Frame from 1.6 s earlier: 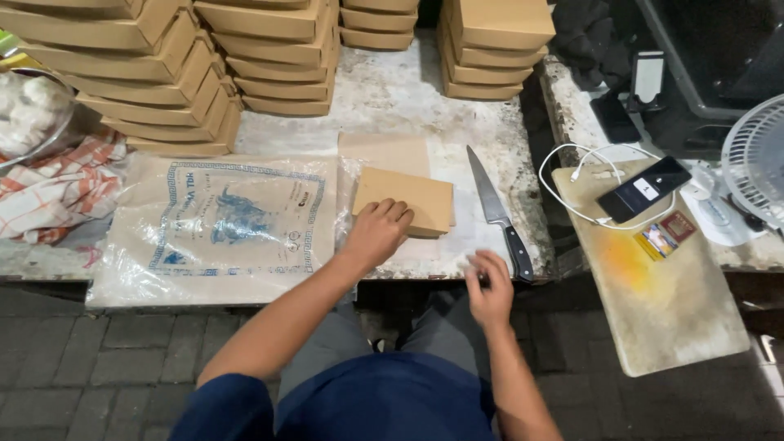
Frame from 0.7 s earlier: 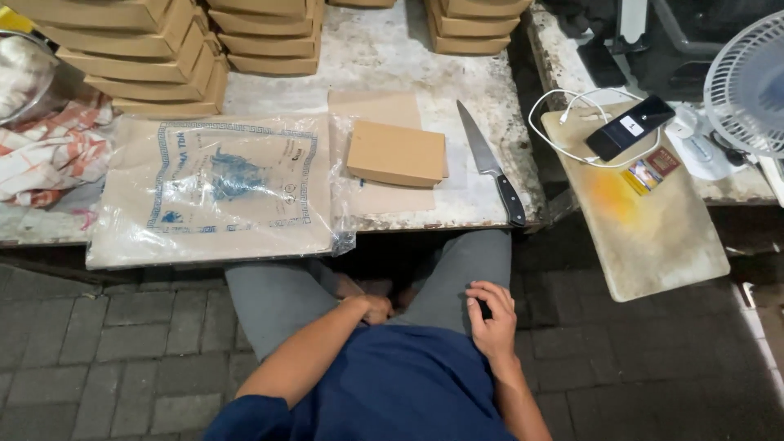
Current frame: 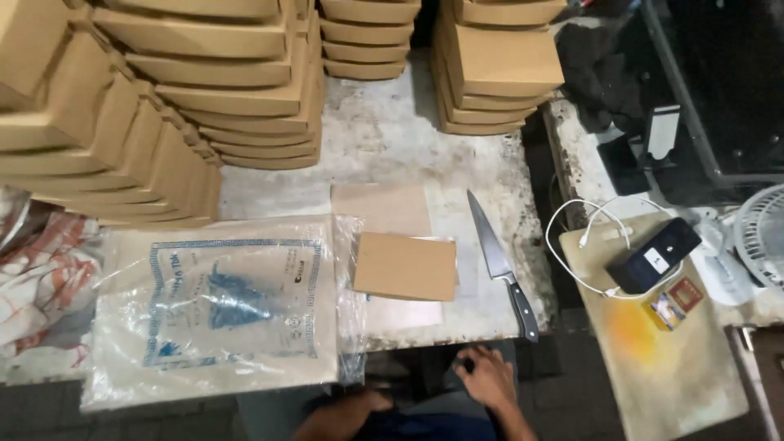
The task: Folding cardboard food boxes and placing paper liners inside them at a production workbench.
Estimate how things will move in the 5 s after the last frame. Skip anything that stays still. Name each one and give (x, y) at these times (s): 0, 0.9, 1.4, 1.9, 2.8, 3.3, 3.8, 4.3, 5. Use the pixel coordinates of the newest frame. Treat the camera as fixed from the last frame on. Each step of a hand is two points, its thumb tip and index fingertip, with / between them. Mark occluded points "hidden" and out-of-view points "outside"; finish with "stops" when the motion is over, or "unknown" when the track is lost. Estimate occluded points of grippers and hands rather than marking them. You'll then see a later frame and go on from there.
brown cardboard food box: (405, 266) (405, 266) (405, 266) (405, 266) (406, 268) (422, 301) (369, 262) (363, 221) (397, 252)
small brown paper liner: (404, 312) (404, 312) (404, 312) (404, 312) (404, 312) (404, 312) (404, 312) (426, 303) (483, 333)
small crumpled clear plastic bag: hidden (399, 367) (389, 373) (394, 384) (378, 375) stops
left hand: (392, 427)/(394, 426) (401, 370)/(385, 352) (387, 405)/(376, 378) (385, 402)/(389, 395) (386, 299)/(391, 272) (388, 314)/(384, 287) (312, 212)/(317, 220) (300, 182)/(307, 197) (391, 255)/(390, 227)
right hand: (451, 356)/(454, 348) (427, 377)/(429, 360) (401, 408)/(396, 402) (452, 347)/(450, 343) (441, 300)/(454, 272) (469, 304)/(480, 291) (441, 307)/(456, 282) (451, 348)/(463, 334) (555, 344)/(569, 351)

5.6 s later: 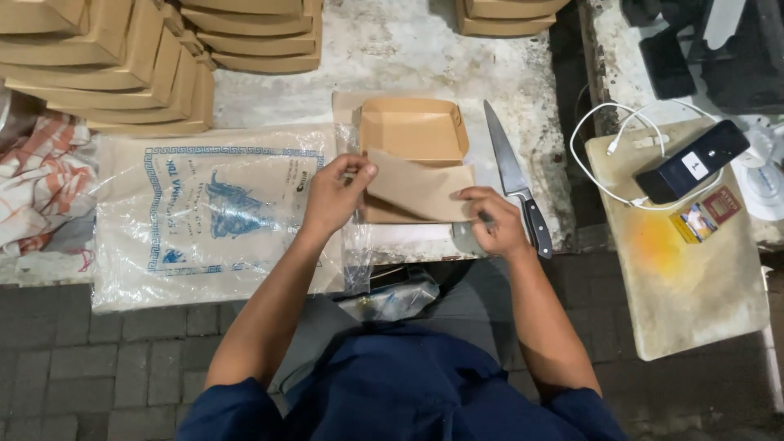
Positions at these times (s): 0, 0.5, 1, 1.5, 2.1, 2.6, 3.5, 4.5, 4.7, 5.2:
brown cardboard food box: (414, 153) (414, 153) (414, 153) (414, 153) (414, 159) (416, 161) (414, 162) (423, 172) stops
small brown paper liner: (419, 187) (413, 190) (412, 192) (410, 195) (410, 199) (408, 204) (439, 206) stops
left hand: (371, 169)/(366, 158) (368, 202)/(373, 180) (371, 207)/(375, 210) (376, 203)/(373, 203) (365, 208)/(365, 189) (359, 210)/(362, 195) (365, 128)/(354, 135) (428, 180)/(417, 163) (427, 172)/(423, 166) (359, 138)/(328, 139)
right hand: (467, 209)/(469, 217) (458, 223)/(456, 220) (433, 233)/(443, 220) (441, 208)/(439, 187) (449, 220)/(452, 200) (448, 217)/(448, 190) (443, 253)/(485, 215) (462, 230)/(495, 203) (463, 232)/(494, 206) (458, 234)/(504, 204)

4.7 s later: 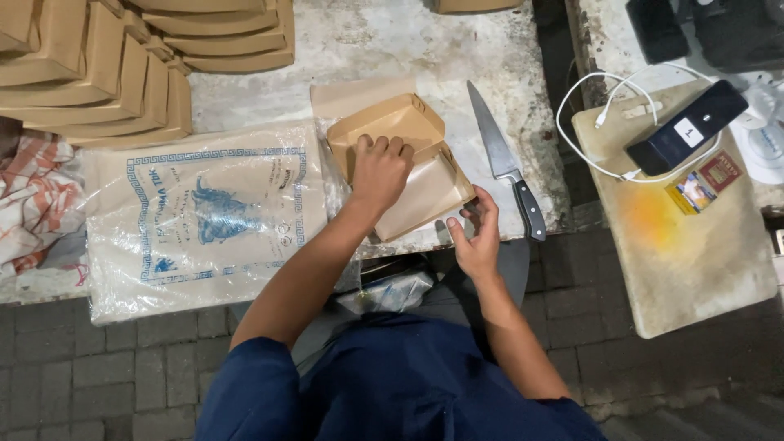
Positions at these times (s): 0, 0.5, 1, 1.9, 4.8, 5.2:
brown cardboard food box: (407, 165) (402, 163) (411, 177) (408, 171) outside outside
left hand: (410, 160)/(405, 154) (336, 132)/(307, 135) (358, 205)/(354, 156) (386, 222)/(380, 195) unknown
right hand: (450, 219)/(480, 189) (446, 221)/(490, 187) (455, 208)/(507, 178) (397, 224)/(411, 204) (458, 214)/(456, 207) (453, 216)/(460, 202)

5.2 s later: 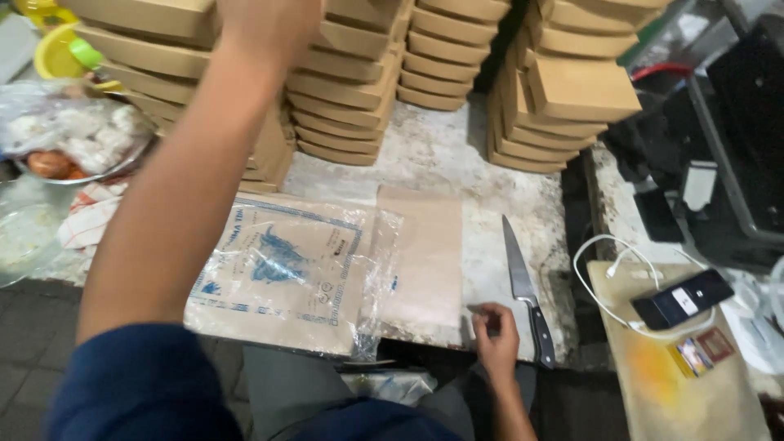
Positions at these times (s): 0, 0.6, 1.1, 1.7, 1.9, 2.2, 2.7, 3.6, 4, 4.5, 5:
brown cardboard food box: hidden (479, 290) (480, 286) (457, 150) (438, 155) (451, 161) stops
large brown paper sheet: (419, 255) (419, 255) (419, 255) (419, 255) (452, 240) (466, 260) (467, 264) (469, 229) (473, 227) (475, 228) (479, 232)
left hand: outside/(309, 27) (434, 295)/(433, 256) (392, 236)/(416, 245) (420, 183)/(410, 173) (406, 160)/(394, 157) (420, 233)/(416, 207) (413, 350)/(421, 336) (413, 299)/(401, 302) (411, 293)/(402, 298) stops
right hand: (474, 318)/(483, 308) (491, 329)/(483, 304) (523, 333)/(497, 301) (433, 328)/(449, 282) (439, 351)/(444, 317) (485, 349)/(484, 333) (485, 342)/(479, 336) (474, 294)/(491, 286) (472, 292)/(491, 285) (470, 288)/(492, 281) (465, 294)/(491, 280)

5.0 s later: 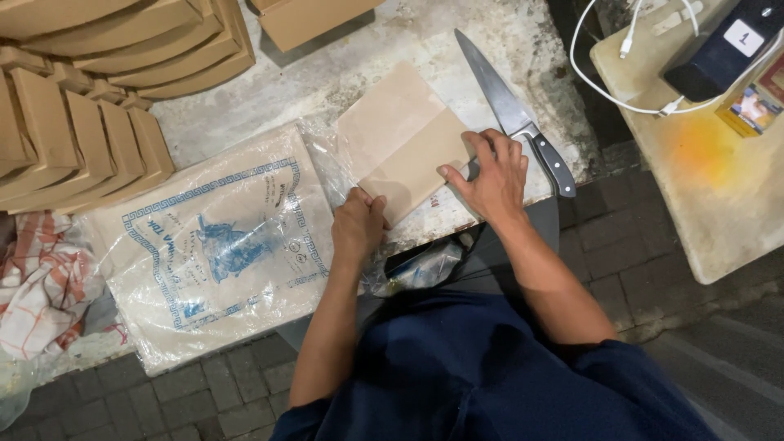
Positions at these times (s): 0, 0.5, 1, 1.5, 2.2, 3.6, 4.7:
black-handled chef's knife: (516, 116) (516, 116) (516, 116) (516, 116) (516, 116) (512, 110) (528, 267)
left hand: (381, 199)/(375, 207) (383, 199)/(376, 210) (393, 199)/(390, 179) (406, 222)/(384, 180) (407, 225)/(387, 184) (423, 218)/(386, 182) (438, 207)/(425, 162)
right hand: (443, 171)/(466, 137) (443, 171)/(468, 141) (444, 175)/(469, 141) (447, 174)/(471, 141) (416, 203)/(443, 155) (471, 148)/(482, 115) (541, 311)/(543, 305)

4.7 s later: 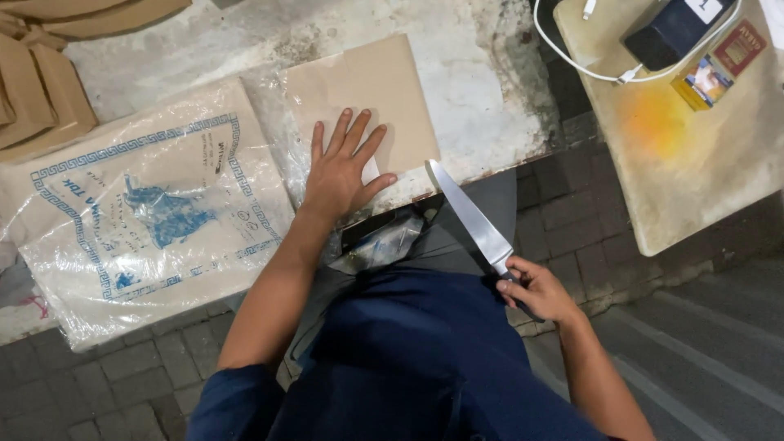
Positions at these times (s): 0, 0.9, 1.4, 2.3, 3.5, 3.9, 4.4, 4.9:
large brown paper sheet: (361, 116) (362, 114) (367, 116) (371, 130) (382, 137) (386, 140) (386, 153) (385, 152)
black-handled chef's knife: (489, 243) (487, 247) (466, 230) (452, 197) (484, 213) (486, 210) (454, 200) (455, 176)
left hand: (397, 178)/(385, 129) (398, 177)/(383, 127) (398, 184)/(389, 137) (439, 158)/(437, 111) (425, 122)/(425, 98) (434, 132)/(437, 109) (450, 147)/(453, 107) (447, 147)/(449, 107)
right hand: (497, 285)/(499, 280) (494, 286)/(492, 281) (467, 265)/(466, 263) (445, 234)/(443, 230) (482, 251)/(486, 254) (483, 249)/(488, 251) (442, 237)/(443, 236) (442, 214)/(441, 210)

